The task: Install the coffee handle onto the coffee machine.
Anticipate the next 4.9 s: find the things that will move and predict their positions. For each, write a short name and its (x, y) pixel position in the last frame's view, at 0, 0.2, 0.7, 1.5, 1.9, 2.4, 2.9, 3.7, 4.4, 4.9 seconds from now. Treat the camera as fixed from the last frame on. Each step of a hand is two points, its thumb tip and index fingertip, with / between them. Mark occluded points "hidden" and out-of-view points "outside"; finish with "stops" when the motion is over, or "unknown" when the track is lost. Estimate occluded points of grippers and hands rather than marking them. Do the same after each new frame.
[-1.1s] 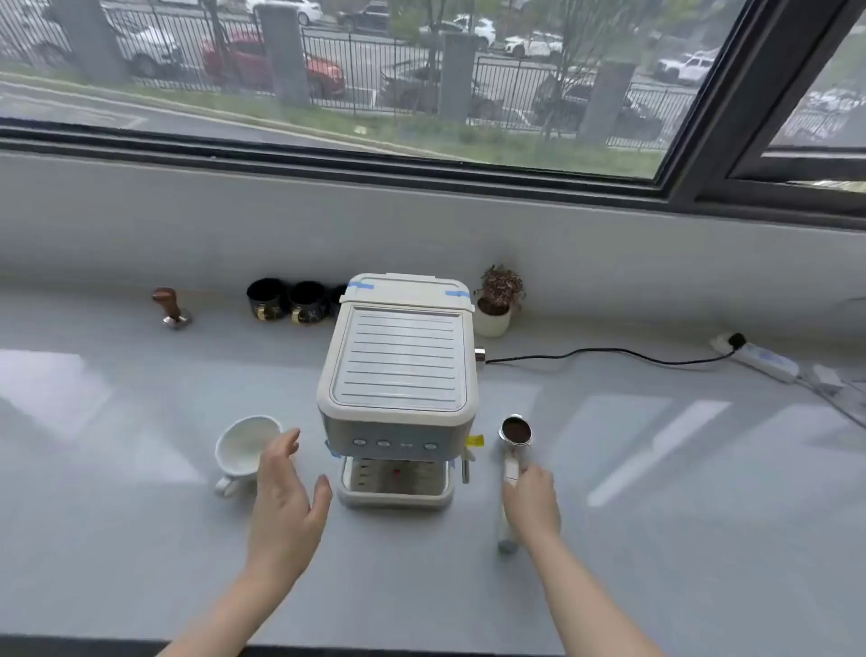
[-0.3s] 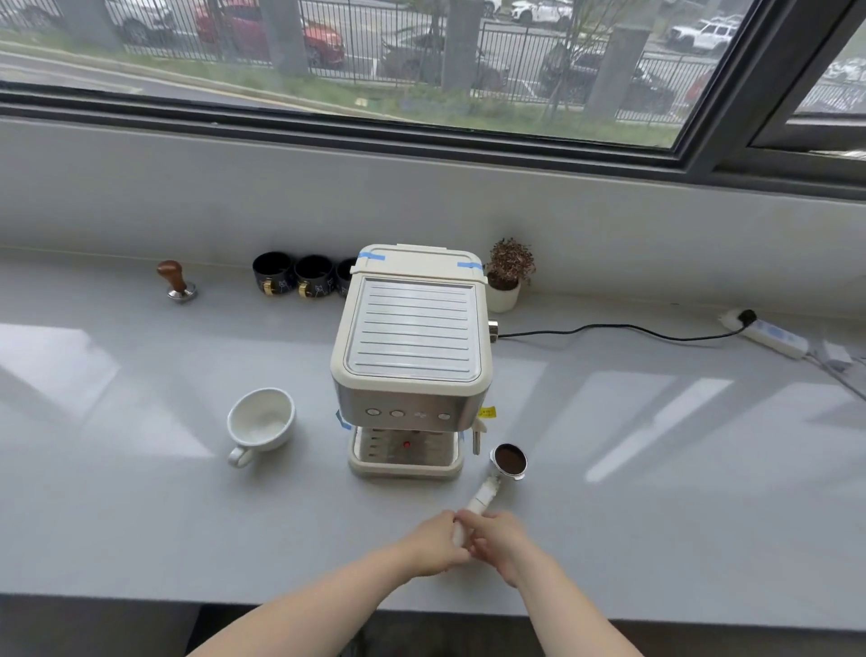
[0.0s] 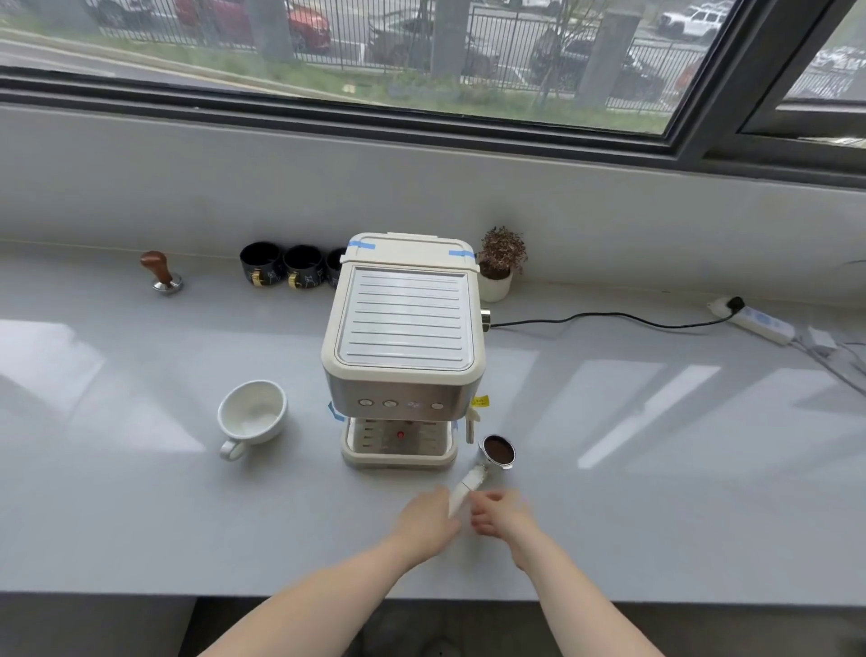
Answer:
portafilter with cream handle: (470, 484) (453, 476) (415, 489) (373, 465) (351, 437) (331, 426) (332, 421) (327, 414) (331, 419) (383, 442)
left hand: (457, 516)/(444, 510) (433, 512)/(428, 508) (388, 522)/(390, 517) (354, 499)/(358, 494) (343, 463)/(350, 455) (323, 444)/(328, 445) (331, 439)/(331, 443) (325, 432)/(332, 428) (328, 434)/(337, 431) (386, 470)/(383, 471)
right hand: (470, 496)/(470, 508) (536, 433)/(522, 425) (443, 302)/(453, 282) (440, 298)/(454, 280) (440, 297)/(454, 277) stops

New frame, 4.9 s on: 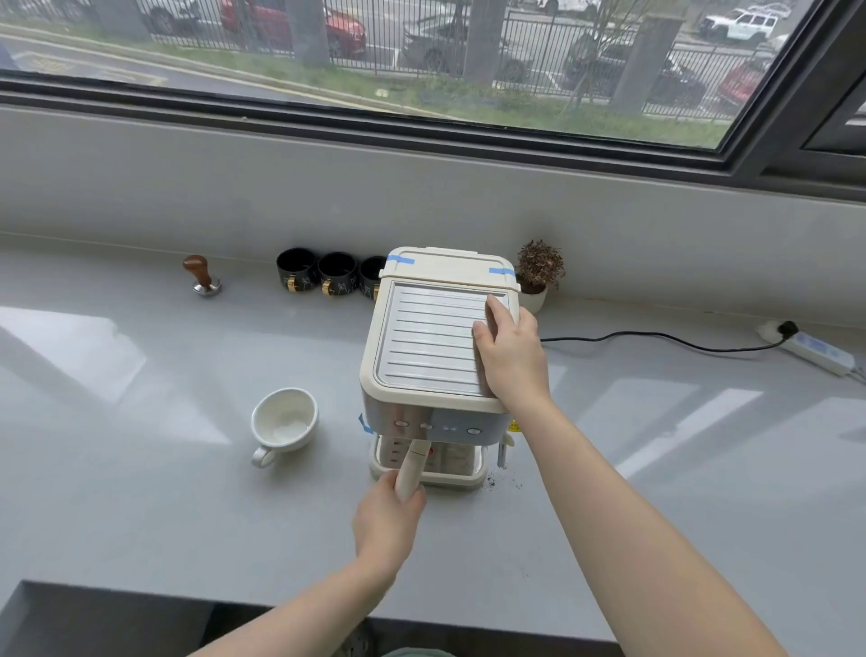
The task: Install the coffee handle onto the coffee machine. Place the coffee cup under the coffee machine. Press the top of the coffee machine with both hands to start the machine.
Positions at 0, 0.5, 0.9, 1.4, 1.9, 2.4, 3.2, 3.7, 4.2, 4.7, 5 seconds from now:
portafilter with cream handle: (414, 461) (418, 463) (434, 466) (429, 475) stops
white coffee cup: (284, 421) (284, 421) (284, 421) (284, 421) (283, 427) (349, 459) (421, 451) (433, 456) stops
left hand: (417, 491)/(414, 492) (433, 491)/(419, 495) (450, 489)/(443, 499) (256, 450)/(263, 449) (271, 456)/(280, 474) (313, 480)/(327, 495) (392, 448)/(397, 471) (379, 436)/(381, 444) (403, 436)/(389, 370) stops
right hand: (482, 316)/(492, 292) (486, 322)/(500, 294) (490, 322)/(504, 295) (486, 321)/(495, 295) (487, 321)/(494, 295) (486, 320)/(494, 295) (490, 319)/(492, 295) (490, 321)/(496, 294) (470, 401)/(490, 368) (448, 423)/(494, 383) (446, 425)/(494, 382)

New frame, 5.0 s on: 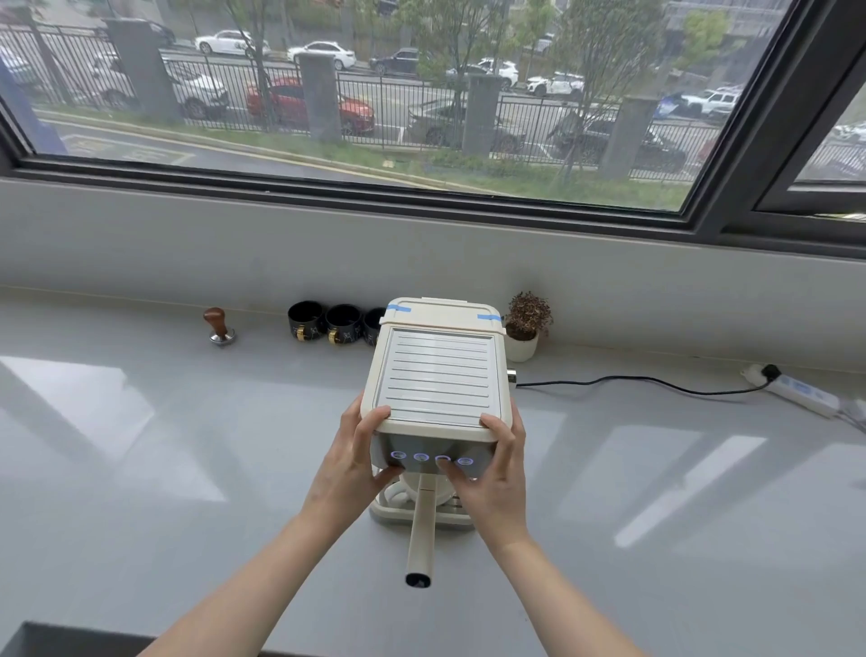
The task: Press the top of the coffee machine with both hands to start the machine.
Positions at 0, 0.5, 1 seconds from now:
right hand: (439, 456)/(481, 414) (439, 456)/(481, 414) (457, 462)/(484, 415)

